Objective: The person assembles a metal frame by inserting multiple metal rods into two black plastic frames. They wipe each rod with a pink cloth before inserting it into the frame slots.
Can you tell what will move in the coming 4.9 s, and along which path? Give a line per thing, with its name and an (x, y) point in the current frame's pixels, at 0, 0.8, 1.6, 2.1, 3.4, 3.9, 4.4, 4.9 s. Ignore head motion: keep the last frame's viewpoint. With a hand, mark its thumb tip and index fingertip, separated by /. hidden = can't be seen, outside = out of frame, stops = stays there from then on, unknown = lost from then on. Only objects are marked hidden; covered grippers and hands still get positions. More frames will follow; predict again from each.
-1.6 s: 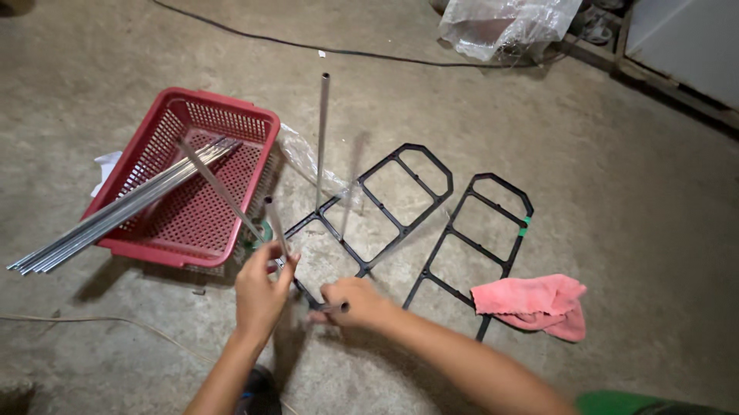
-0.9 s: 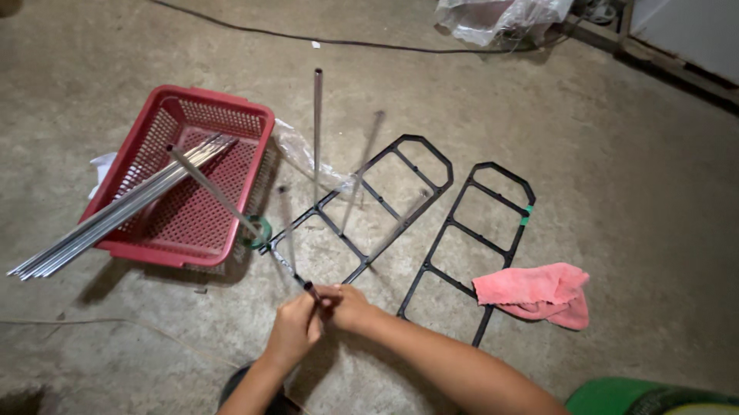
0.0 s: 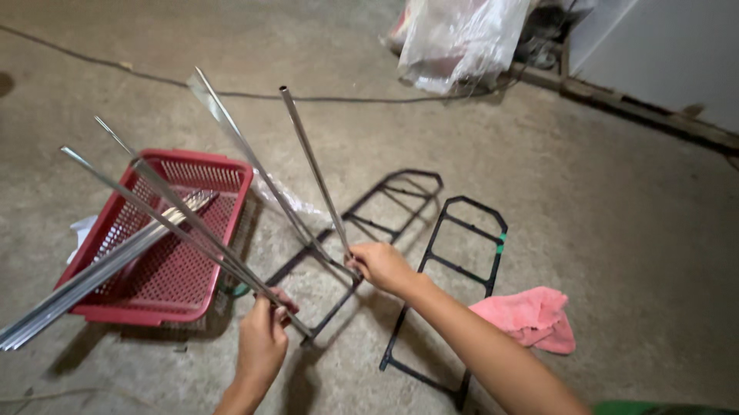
black plastic frame with upright metal rods: (352, 248) (378, 253) (337, 277) (320, 274) stops
left hand: (280, 311)/(287, 300) (287, 182)/(294, 168) (295, 240)/(279, 209) (274, 206)/(285, 197) (309, 250)/(288, 238) (326, 214)/(325, 213) (325, 209)/(325, 208) (325, 222)/(321, 210)
right hand: (348, 264)/(350, 260) (319, 234)/(324, 234) (350, 240)/(352, 235) (317, 209)/(321, 208) (362, 227)/(381, 220) (351, 213)/(357, 215) (356, 211)/(363, 217) (360, 237)/(376, 241)

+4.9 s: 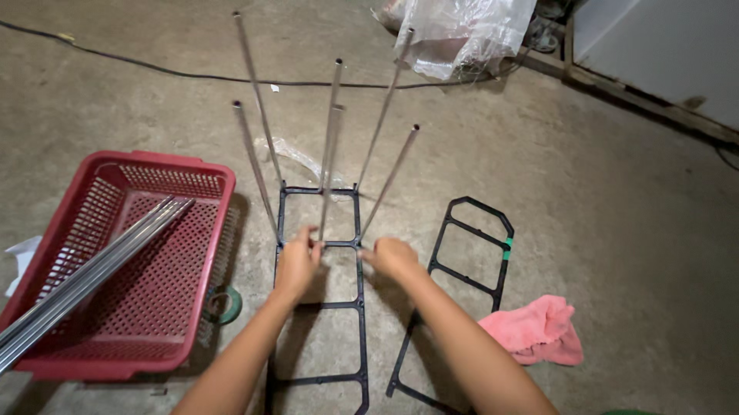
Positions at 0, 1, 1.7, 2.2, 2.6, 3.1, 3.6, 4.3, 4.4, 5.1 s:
pink cloth: (536, 331) (536, 331) (536, 331) (518, 343) (527, 304) (467, 284) (576, 258) (445, 279) (458, 290) (473, 364)
silver metal rod: hidden (100, 266) (407, 294) (479, 304) (464, 289) (493, 301) (474, 321) (497, 268) (499, 271) (474, 220)
left hand: (321, 242)/(316, 228) (86, 352)/(76, 355) (389, 360)/(390, 352) (455, 333)/(452, 331) (453, 319)/(455, 317) (478, 328)/(488, 310) (438, 340)/(439, 351) (464, 319)/(462, 306) (425, 325)/(410, 320) (502, 213)/(500, 222)
right hand: (359, 256)/(377, 258) (259, 313)/(267, 310) (449, 345)/(444, 333) (521, 357)/(520, 333) (573, 289)/(555, 286) (506, 287)/(525, 269) (619, 247)/(591, 246) (492, 259)/(481, 260) (496, 267)/(486, 265) (485, 350)/(473, 339)

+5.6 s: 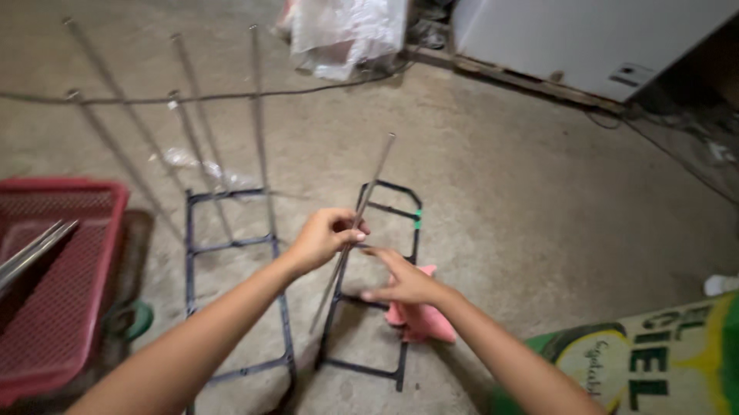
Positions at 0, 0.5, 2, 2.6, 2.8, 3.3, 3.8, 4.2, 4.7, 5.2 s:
silver metal rod: (353, 231) (179, 246) (28, 235) (51, 182) (79, 203) (84, 257) (107, 241) (56, 262) stops
left hand: (365, 237)/(367, 233) (240, 249)/(241, 241) (177, 249)/(180, 235) (187, 247)/(194, 249) (188, 247)/(197, 252) (206, 276)/(211, 279) (212, 246)/(203, 246) (99, 288)/(86, 269) (8, 326)/(3, 327) outside
right hand: (372, 298)/(370, 248) (243, 271)/(236, 271) (197, 288)/(197, 278) (205, 289)/(202, 285) (211, 288)/(209, 284) (214, 301)/(206, 297) (230, 297)/(231, 288) (215, 352)/(204, 340) (128, 363)/(119, 366) (136, 298)/(116, 297)

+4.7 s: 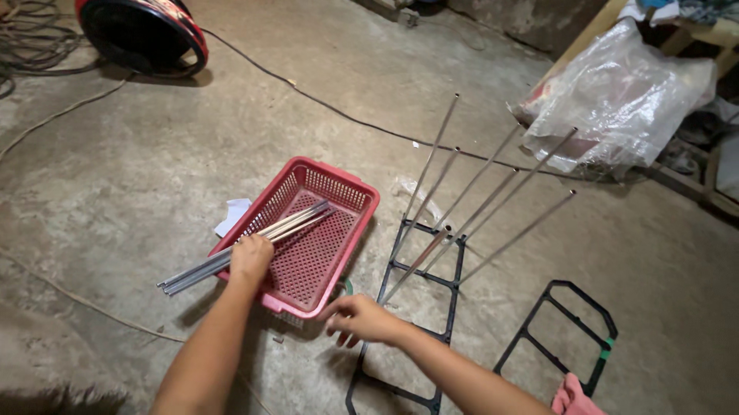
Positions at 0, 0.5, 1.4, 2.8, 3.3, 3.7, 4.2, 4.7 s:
pink cloth: (574, 399) (574, 399) outside (676, 292) (610, 289) (600, 345) outside (613, 286)
silver metal rod: (248, 248) (338, 160) (553, 373) (579, 346) (625, 291) (607, 293) (593, 235) (536, 359)
left hand: (259, 246)/(256, 246) (331, 213)/(331, 205) (556, 373)/(552, 373) (579, 353)/(580, 354) (585, 321)/(562, 311) (628, 261)/(626, 266) (617, 204)/(615, 214) (598, 310)/(595, 331)
right hand: (331, 323)/(322, 320) (384, 286)/(369, 277) (569, 404)/(566, 408) outside/(706, 277) (642, 275)/(617, 270) (612, 312)/(591, 291) (546, 379)/(539, 379) (680, 267)/(633, 266)

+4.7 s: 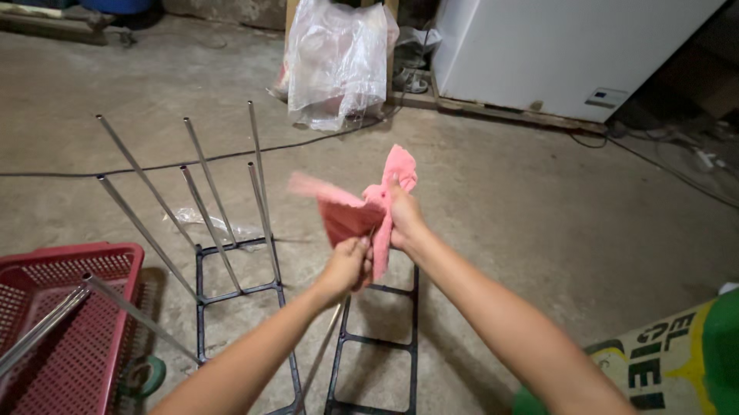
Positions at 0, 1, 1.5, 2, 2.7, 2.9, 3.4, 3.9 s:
pink cloth: (360, 213) (386, 323) (379, 306) stops
silver metal rod: (341, 305) (286, 248) (208, 279) (212, 280) (236, 304) (236, 304) (220, 298) (191, 309)
left hand: (363, 237)/(367, 255) (302, 241)/(302, 239) (235, 278)/(235, 271) (233, 284)/(233, 276) (261, 307)/(262, 300) (262, 306)/(261, 299) (235, 306)/(238, 298) (208, 330)/(219, 313)
right hand: (394, 174)/(372, 189) (348, 331)/(341, 283) (238, 318)/(239, 313) (245, 312)/(239, 307) (257, 328)/(246, 315) (260, 327)/(247, 313) (254, 324)/(252, 324) (240, 345)/(239, 337)

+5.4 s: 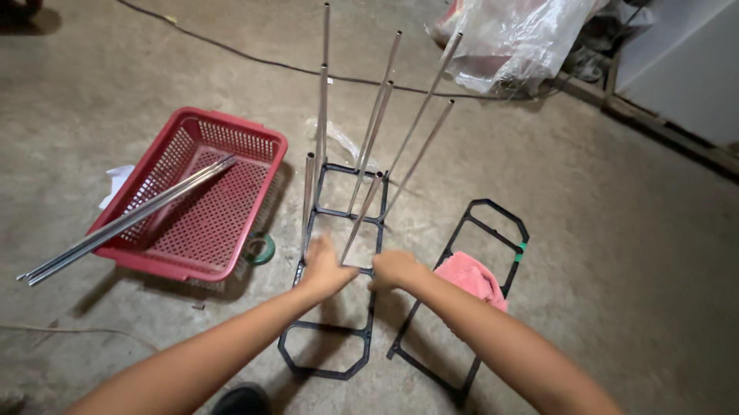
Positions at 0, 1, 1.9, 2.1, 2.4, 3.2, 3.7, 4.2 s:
pink cloth: (471, 282) (471, 282) (471, 282) (474, 299) (473, 316) (567, 201) (569, 215) (499, 204)
silver metal rod: hidden (153, 218) (534, 224) (482, 288) (455, 289) (513, 276) (476, 249) (543, 196)
left hand: (358, 266)/(329, 232) (158, 218)/(156, 221) (521, 252)/(515, 257) (483, 297)/(478, 300) (458, 295)/(456, 296) (490, 303)/(488, 312) (469, 267)/(469, 265) (488, 244)/(479, 240)
right hand: (373, 288)/(380, 277) (255, 269)/(254, 269) (499, 269)/(500, 266) (478, 319)/(482, 293) (469, 297)/(474, 289) (626, 198)/(628, 201) (611, 203)/(593, 197) (535, 202)/(538, 188)

